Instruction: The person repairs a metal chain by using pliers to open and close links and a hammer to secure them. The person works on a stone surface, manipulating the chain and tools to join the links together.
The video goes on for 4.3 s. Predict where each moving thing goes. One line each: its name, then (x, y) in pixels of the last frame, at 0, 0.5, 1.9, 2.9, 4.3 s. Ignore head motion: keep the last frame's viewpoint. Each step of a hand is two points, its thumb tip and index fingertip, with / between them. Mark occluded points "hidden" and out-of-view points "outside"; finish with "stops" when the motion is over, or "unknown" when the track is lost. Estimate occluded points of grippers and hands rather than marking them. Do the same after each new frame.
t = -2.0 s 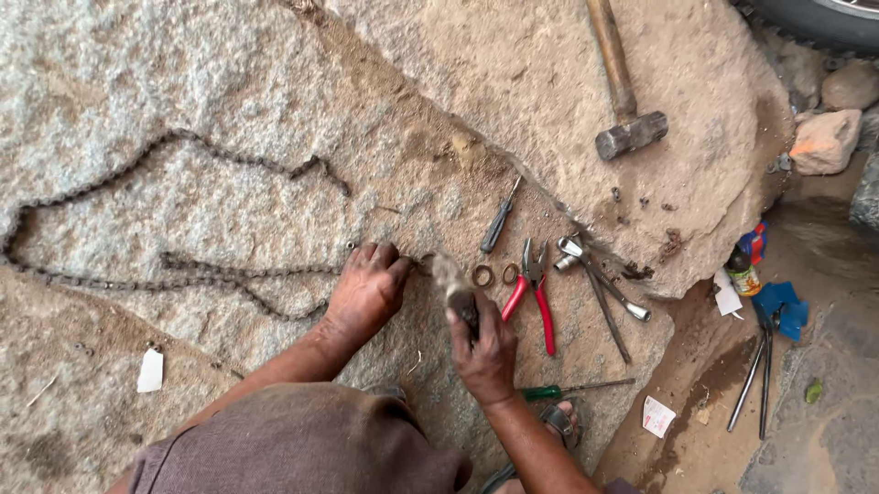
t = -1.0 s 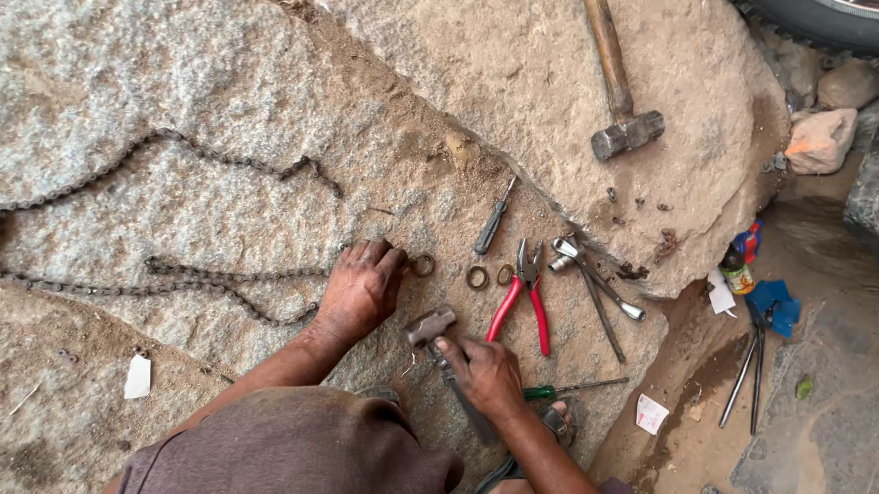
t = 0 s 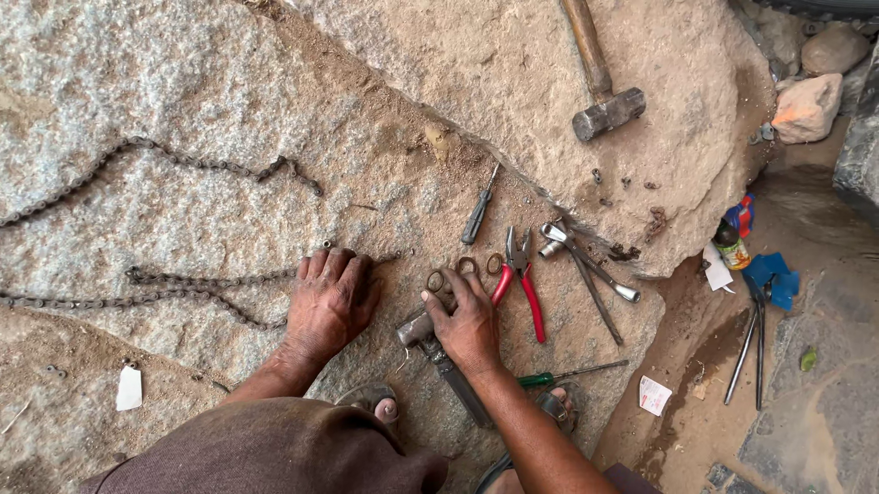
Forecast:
small steel hammer: (442, 364) (442, 364) (442, 364) (442, 364) (444, 301)
short bicycle chain piece: (254, 280) (257, 276) (217, 220) (271, 254) (263, 245)
metal ring: (437, 281) (433, 284) (441, 281) (414, 294) (414, 274)
left hand: (376, 284)/(366, 262) (386, 233)/(383, 233) (345, 231)/(342, 224) (393, 296)/(387, 299) (381, 275)/(387, 274)
right hand: (425, 296)/(444, 267) (423, 299)/(441, 271) (429, 296)/(448, 268) (400, 313)/(416, 272) (441, 317)/(458, 284)

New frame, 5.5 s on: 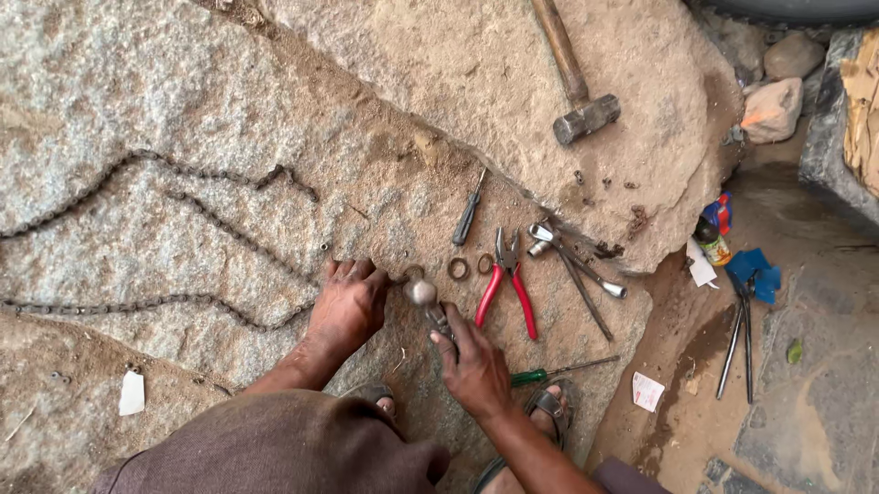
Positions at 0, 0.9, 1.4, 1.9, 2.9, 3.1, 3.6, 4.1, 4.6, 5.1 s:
small steel hammer: (438, 321) (440, 300) (438, 292) (458, 287) (434, 357) (439, 341) (457, 300) (459, 306) (447, 312) (450, 315)
left hand: (382, 289)/(385, 282) (379, 285)/(379, 286) (376, 282)/(382, 276) (374, 282)/(382, 286) (401, 279)/(400, 263) (403, 283)/(399, 262) (389, 287)/(386, 266) (383, 297)/(398, 287) (366, 308)/(382, 293) (358, 317)/(375, 294)
right hand: (439, 333)/(448, 300) (439, 318)/(447, 295) (436, 311)/(448, 282) (452, 309)/(459, 286) (425, 364)/(435, 336) (431, 351)/(439, 328) (450, 317)/(456, 301) (452, 328)/(461, 303) (444, 329)/(451, 309) (446, 335)/(459, 313)

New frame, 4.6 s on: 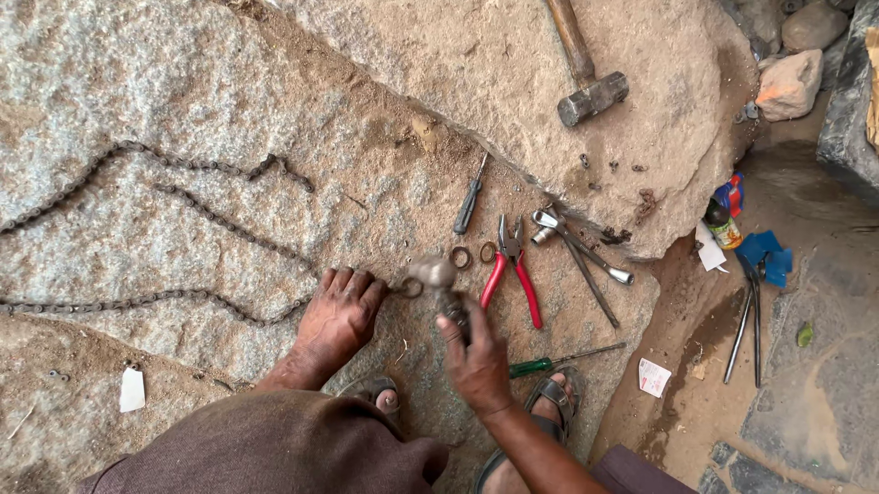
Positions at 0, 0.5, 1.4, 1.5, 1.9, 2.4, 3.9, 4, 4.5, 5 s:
small steel hammer: (449, 305) (451, 308) (435, 354) (426, 356) (448, 351) (448, 351) (448, 351) (441, 352) stops
short bicycle chain piece: (272, 246) (273, 245) (278, 247) (288, 235) (318, 254) (372, 256) (255, 247) (252, 250) (253, 253) (273, 269)
metal ring: (411, 287) (411, 287) (411, 287) (411, 287) (457, 282) (512, 276) (167, 303) stops
left hand: (369, 300)/(384, 284) (361, 309)/(378, 286) (378, 297)/(390, 279) (397, 297)/(393, 266) (391, 316)/(391, 271) (244, 246)/(255, 238) (387, 260)/(386, 250) (383, 258)/(383, 246) (378, 260)/(379, 246) (409, 266)/(407, 254)
right hand: (447, 321)/(454, 300) (449, 328)/(462, 305) (439, 350)/(444, 339) (442, 345)/(448, 339) (467, 287)/(460, 278) (505, 273)/(500, 266) (435, 363)/(452, 334) (444, 379)/(460, 340) (450, 385)/(463, 351) (448, 384)/(460, 347)

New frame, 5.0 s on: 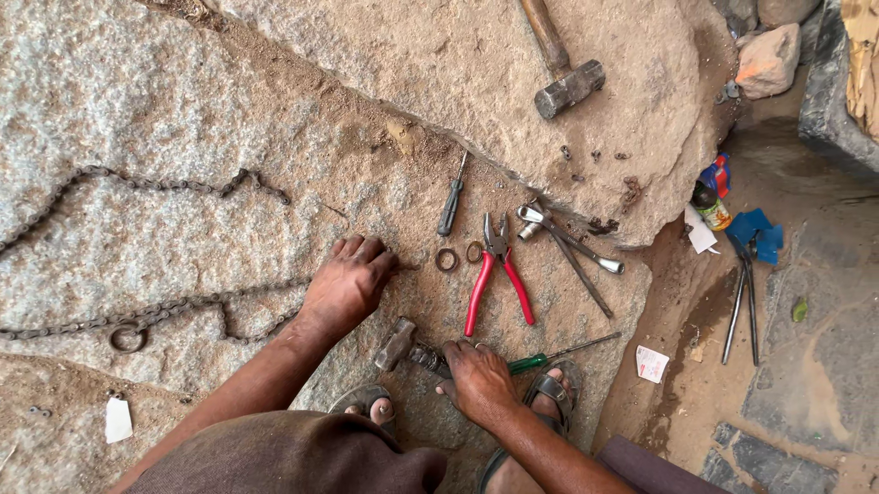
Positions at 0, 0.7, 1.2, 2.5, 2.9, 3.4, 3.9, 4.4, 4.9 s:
small steel hammer: (431, 361) (457, 303) (427, 302) hidden (447, 323) (493, 283) (465, 307) (492, 317) (496, 317)
dark-handled metal punch: (452, 199) (452, 199) (452, 199) (412, 282) (385, 243) (391, 245) (401, 264) (414, 254) (423, 267)
left hand: (395, 276)/(392, 263) (384, 274)/(384, 261) (378, 277)/(384, 266) (375, 269)/(410, 242) (399, 260)/(397, 251) (406, 262)/(404, 247) (418, 273)/(418, 244) (414, 272)/(417, 245) (416, 276)/(427, 253)
right hand: (444, 391)/(454, 352) (449, 323)/(449, 330) (424, 309)/(438, 316) (407, 299)/(417, 262) (455, 357)/(469, 318) (487, 313)/(489, 320) (470, 331)/(495, 346) (486, 333)/(496, 338) (483, 329)/(489, 341)

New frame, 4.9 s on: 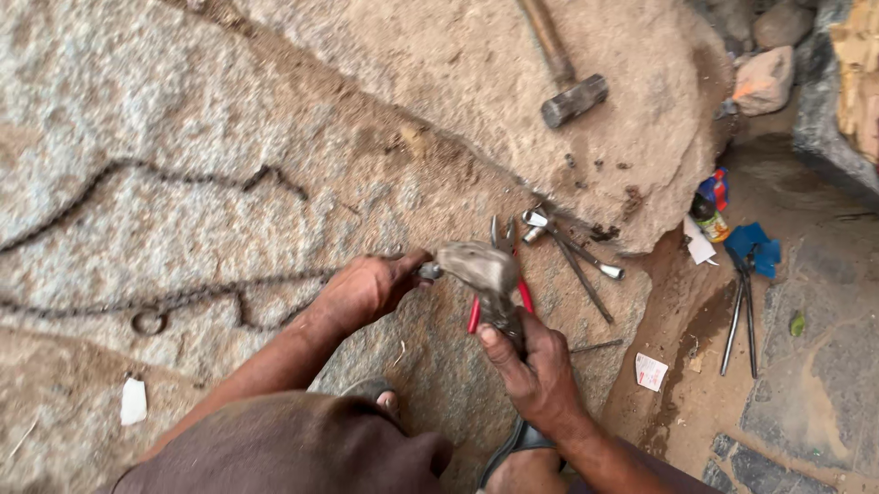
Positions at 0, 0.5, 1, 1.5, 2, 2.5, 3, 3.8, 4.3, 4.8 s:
small steel hammer: (497, 305) (466, 346) hidden hidden hidden (507, 425) stops
red-handled pliers: (514, 272) (514, 272) (514, 272) (514, 272) (514, 272) (535, 339) (451, 344) (490, 321) (496, 321) (469, 323)
short bicycle chain piece: (268, 281) (268, 281) (268, 281) (268, 281) (439, 294) (278, 272) (253, 254) (252, 286) (246, 303) (236, 334)
metal ring: (148, 321) (148, 321) (148, 321) (148, 321) (148, 321) (148, 321) (148, 321) (165, 314) (174, 288) (176, 334)
dark-handled metal punch: (427, 270) (393, 241) (497, 305) (549, 323) (642, 385) (513, 230) stops
left hand: (418, 285)/(428, 262) (408, 248)/(420, 248) (492, 335)/(492, 320) (531, 398)/(529, 354) (524, 339)/(522, 336) (392, 281)/(391, 267) (378, 287)/(373, 279) (367, 251)/(367, 243) (351, 252)/(349, 246) (337, 248)/(334, 238)
right hand: (483, 330)/(489, 344) (460, 365)/(478, 377) (502, 363)/(525, 328) (516, 384)/(521, 377) (548, 379)/(551, 381) (464, 337)/(452, 324) (396, 345)/(414, 310) (404, 334)/(413, 287) (391, 359)/(389, 347) (390, 347)/(405, 307)

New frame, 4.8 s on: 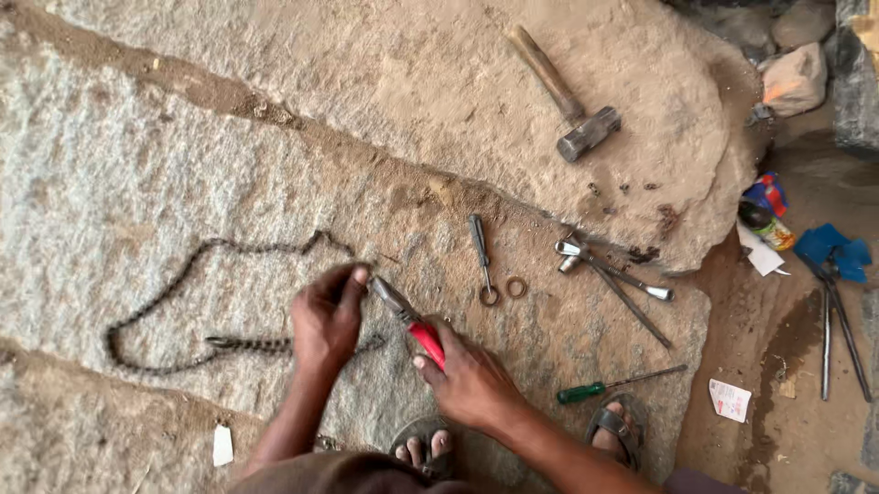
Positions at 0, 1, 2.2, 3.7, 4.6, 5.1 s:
red-handled pliers: (416, 327) (432, 332) (418, 296) hidden (588, 261) (588, 261)
long bicycle chain: (140, 313) (140, 313) (140, 313) (129, 288) (131, 293) (139, 291)
short bicycle chain piece: (282, 344) (301, 246) (303, 278) hidden (483, 302) (476, 307)
metal ring: (220, 342) (537, 268) stops
left hand: (363, 265)/(362, 256) (392, 295)/(405, 251) (380, 261)/(380, 262) (373, 324)/(368, 321) (395, 330)/(397, 324) (404, 331)/(404, 324)
right hand: (415, 358)/(433, 320) (423, 354)/(431, 334) (404, 323)/(412, 287) (527, 272)/(525, 253) (412, 331)/(414, 316) (412, 327)/(419, 323)

